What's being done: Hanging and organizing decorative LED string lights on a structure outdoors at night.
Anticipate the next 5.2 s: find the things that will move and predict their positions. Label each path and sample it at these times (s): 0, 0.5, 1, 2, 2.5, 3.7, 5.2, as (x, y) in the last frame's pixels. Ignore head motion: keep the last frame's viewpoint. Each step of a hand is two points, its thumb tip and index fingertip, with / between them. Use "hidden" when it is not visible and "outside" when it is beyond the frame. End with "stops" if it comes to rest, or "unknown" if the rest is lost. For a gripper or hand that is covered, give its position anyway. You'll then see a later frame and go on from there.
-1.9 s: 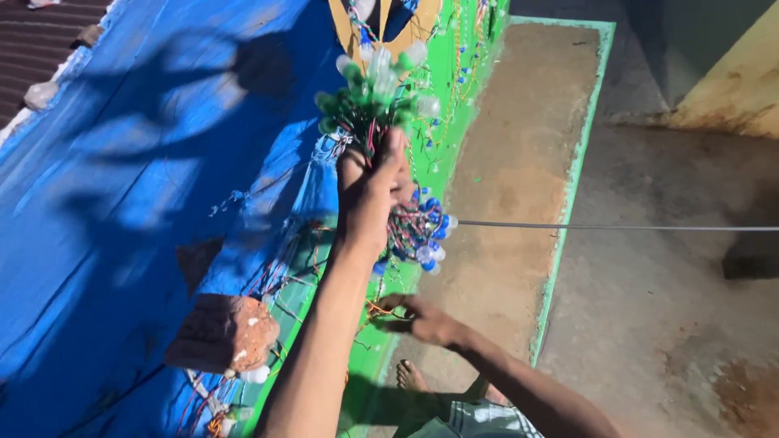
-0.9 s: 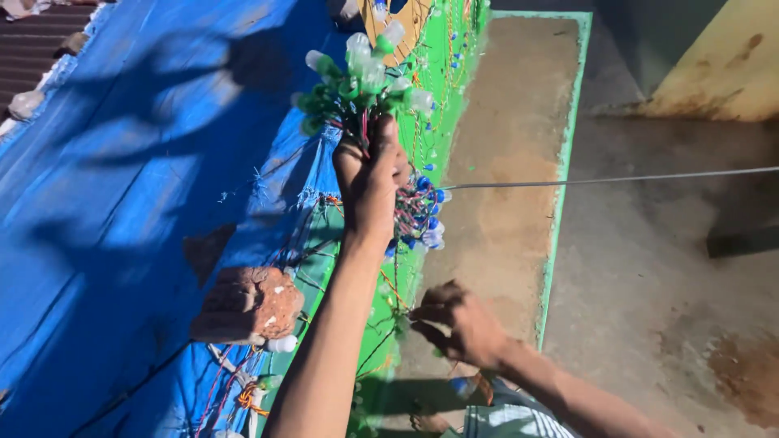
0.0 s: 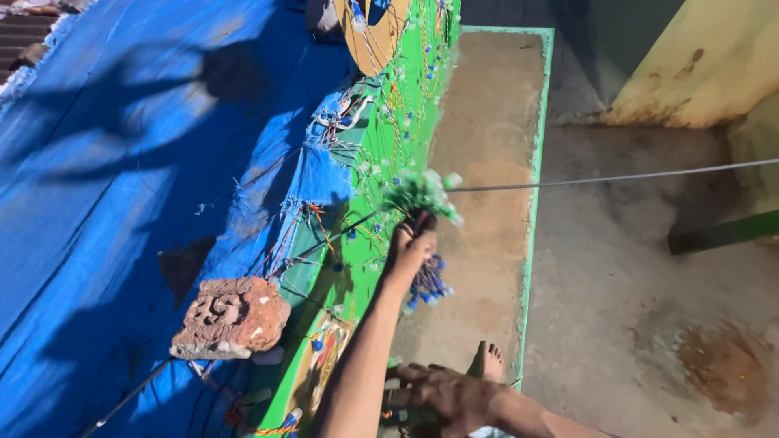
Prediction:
bundle of green and blue LED string lights: (421, 234) (465, 267) (485, 269) (560, 222) (502, 287) (370, 211) (352, 230)
left hand: (436, 232)/(428, 235) (477, 268)/(476, 272) (494, 281)/(496, 271) (437, 349)/(448, 358) (384, 257)/(396, 256) (383, 185)/(381, 191) (368, 220)/(370, 236)
right hand: (422, 431)/(384, 397) (485, 324)/(484, 294) (482, 297)/(484, 282) (545, 232)/(546, 233) (515, 290)/(501, 288) (375, 218)/(360, 197) (454, 295)/(424, 259)

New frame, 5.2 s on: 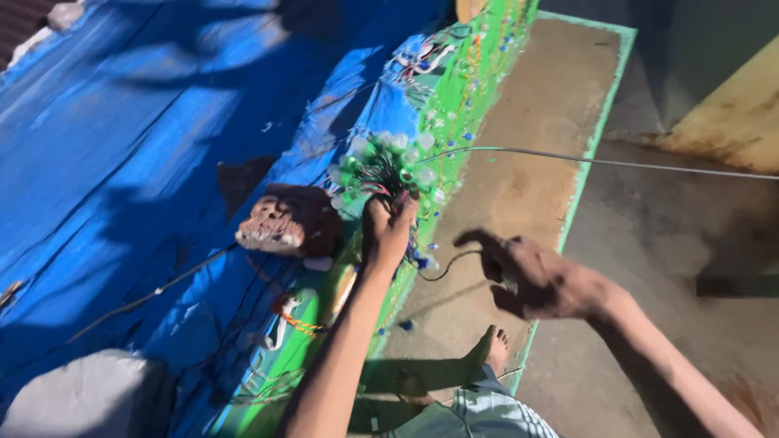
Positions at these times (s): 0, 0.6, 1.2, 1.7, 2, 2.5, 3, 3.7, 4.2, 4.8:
bundle of green and blue LED string lights: (392, 204) (428, 216) (402, 224) (368, 209) (299, 196) (219, 241) (203, 290) outside outside (221, 383)
left hand: (410, 198)/(409, 214) (453, 226)/(448, 210) (424, 234)/(429, 217) (391, 214)/(389, 204) (329, 198)/(325, 195) (245, 221)/(243, 216) (234, 271)/(220, 263) outside (40, 416)/(30, 418) (235, 357)/(219, 361)
right hand: (487, 289)/(464, 246) (453, 201)/(449, 196) (420, 190)/(429, 175) (432, 165)/(430, 166) (376, 240)/(370, 232) (338, 276)/(336, 278) (365, 324)/(361, 324) (269, 396)/(283, 325) (329, 389)/(318, 391) (254, 380)/(253, 368)

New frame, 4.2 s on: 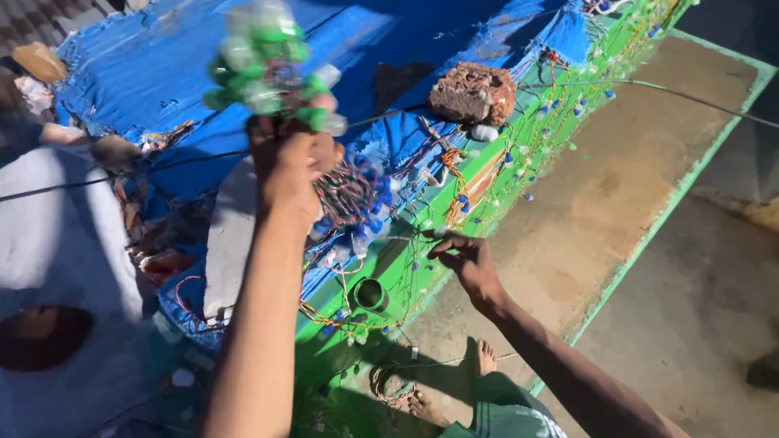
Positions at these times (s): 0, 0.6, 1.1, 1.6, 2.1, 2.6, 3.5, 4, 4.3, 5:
bundle of green and blue LED string lights: (307, 136) (347, 224) (352, 228) (361, 215) (358, 217) (364, 213) (358, 203) (360, 207) (352, 210) (348, 216)
left hand: (325, 109)/(309, 115) (361, 210)/(343, 211) (365, 209)/(350, 210) (375, 208)/(357, 202) (375, 208)/(357, 211) (381, 208)/(371, 215) (371, 198)/(360, 169) (370, 199)/(357, 184) (368, 198)/(359, 180) (362, 195)/(350, 191)
right hand: (438, 258)/(430, 254) (380, 226)/(381, 217) (389, 216)/(392, 211) (394, 206)/(392, 202) (389, 206)/(391, 201) (403, 218)/(399, 215) (393, 197)/(391, 195) (397, 201)/(391, 192) (392, 207)/(390, 201) (376, 217)/(383, 201)

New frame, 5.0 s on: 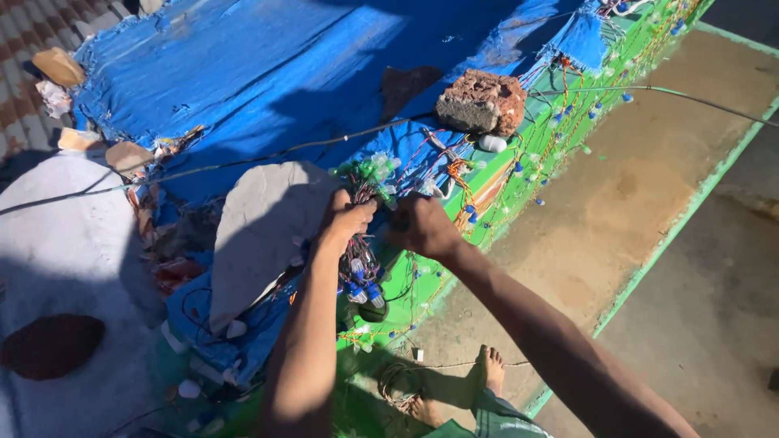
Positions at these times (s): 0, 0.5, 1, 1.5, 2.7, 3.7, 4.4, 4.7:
bundle of green and blue LED string lights: (363, 225) (365, 230) (369, 223) (367, 230) (356, 214) (354, 208) (493, 160) (597, 134)
left hand: (377, 203)/(364, 199) (386, 209)/(377, 208) (380, 215)/(361, 208) (382, 216)/(371, 214) (369, 207)/(351, 198) (356, 209)/(351, 194) (515, 189)/(516, 143) (648, 146)/(643, 119)
right hand: (391, 228)/(399, 211) (408, 220)/(409, 214) (403, 226)/(401, 219) (408, 230)/(405, 215) (391, 221)/(395, 223) (375, 234)/(374, 199) (479, 237)/(477, 229) (510, 268)/(493, 259)

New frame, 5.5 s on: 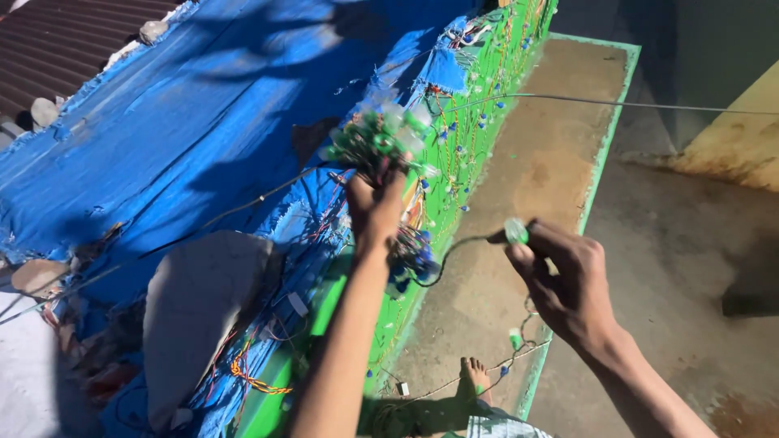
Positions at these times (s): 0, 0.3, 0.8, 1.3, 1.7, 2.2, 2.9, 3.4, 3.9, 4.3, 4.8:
bundle of green and blue LED string lights: (389, 195) (446, 218) (463, 237) (441, 217) (421, 197) (364, 188) (388, 204) (424, 225) (419, 228) (406, 225) (397, 190)
left hand: (405, 164)/(402, 169) (448, 197)/(445, 198) (459, 229)/(467, 216) (469, 206)/(466, 210) (436, 167)/(438, 203) (375, 155)/(379, 176) (391, 181)/(384, 206) (428, 215)/(428, 207) (446, 223)/(441, 215) (429, 201)/(427, 213) (403, 146)/(406, 155)
right hand: (509, 248)/(504, 245) (477, 197)/(483, 213) (487, 192)/(492, 190) (467, 179)/(478, 182) (482, 271)/(469, 260) (486, 262)/(476, 267) (489, 222)/(491, 232) (444, 200)/(447, 194) (433, 210)/(444, 202) (443, 272)/(438, 249) (444, 290)/(434, 278)

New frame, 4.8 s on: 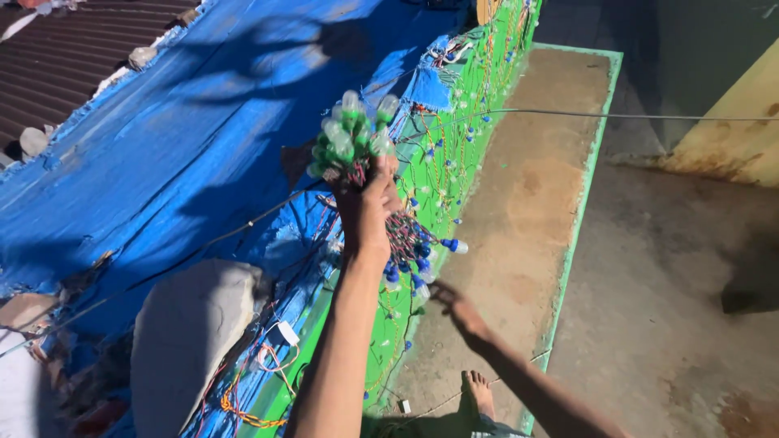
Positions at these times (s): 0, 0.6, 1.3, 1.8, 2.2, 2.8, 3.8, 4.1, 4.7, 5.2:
bundle of green and blue LED string lights: (380, 195) (355, 204) (425, 222) (421, 226) (407, 220) (376, 176) (260, 182) (289, 169) (363, 223) (370, 225)
left hand: (383, 152)/(387, 160) (364, 181)/(365, 195) (446, 213)/(444, 195) (441, 209)/(439, 213) (422, 192)/(418, 207) (386, 152)/(375, 172) (260, 142)/(257, 165) (294, 133)/(293, 160) (374, 189)/(372, 203) (369, 201)/(376, 199)
right hand: (435, 292)/(425, 281) (497, 256)/(476, 263) (457, 174)/(442, 187) (454, 184)/(440, 182) (440, 273)/(444, 262) (409, 317)/(409, 294) (403, 354)/(388, 336) (354, 335)/(361, 348) (379, 207)/(384, 190) (374, 183)/(367, 163)

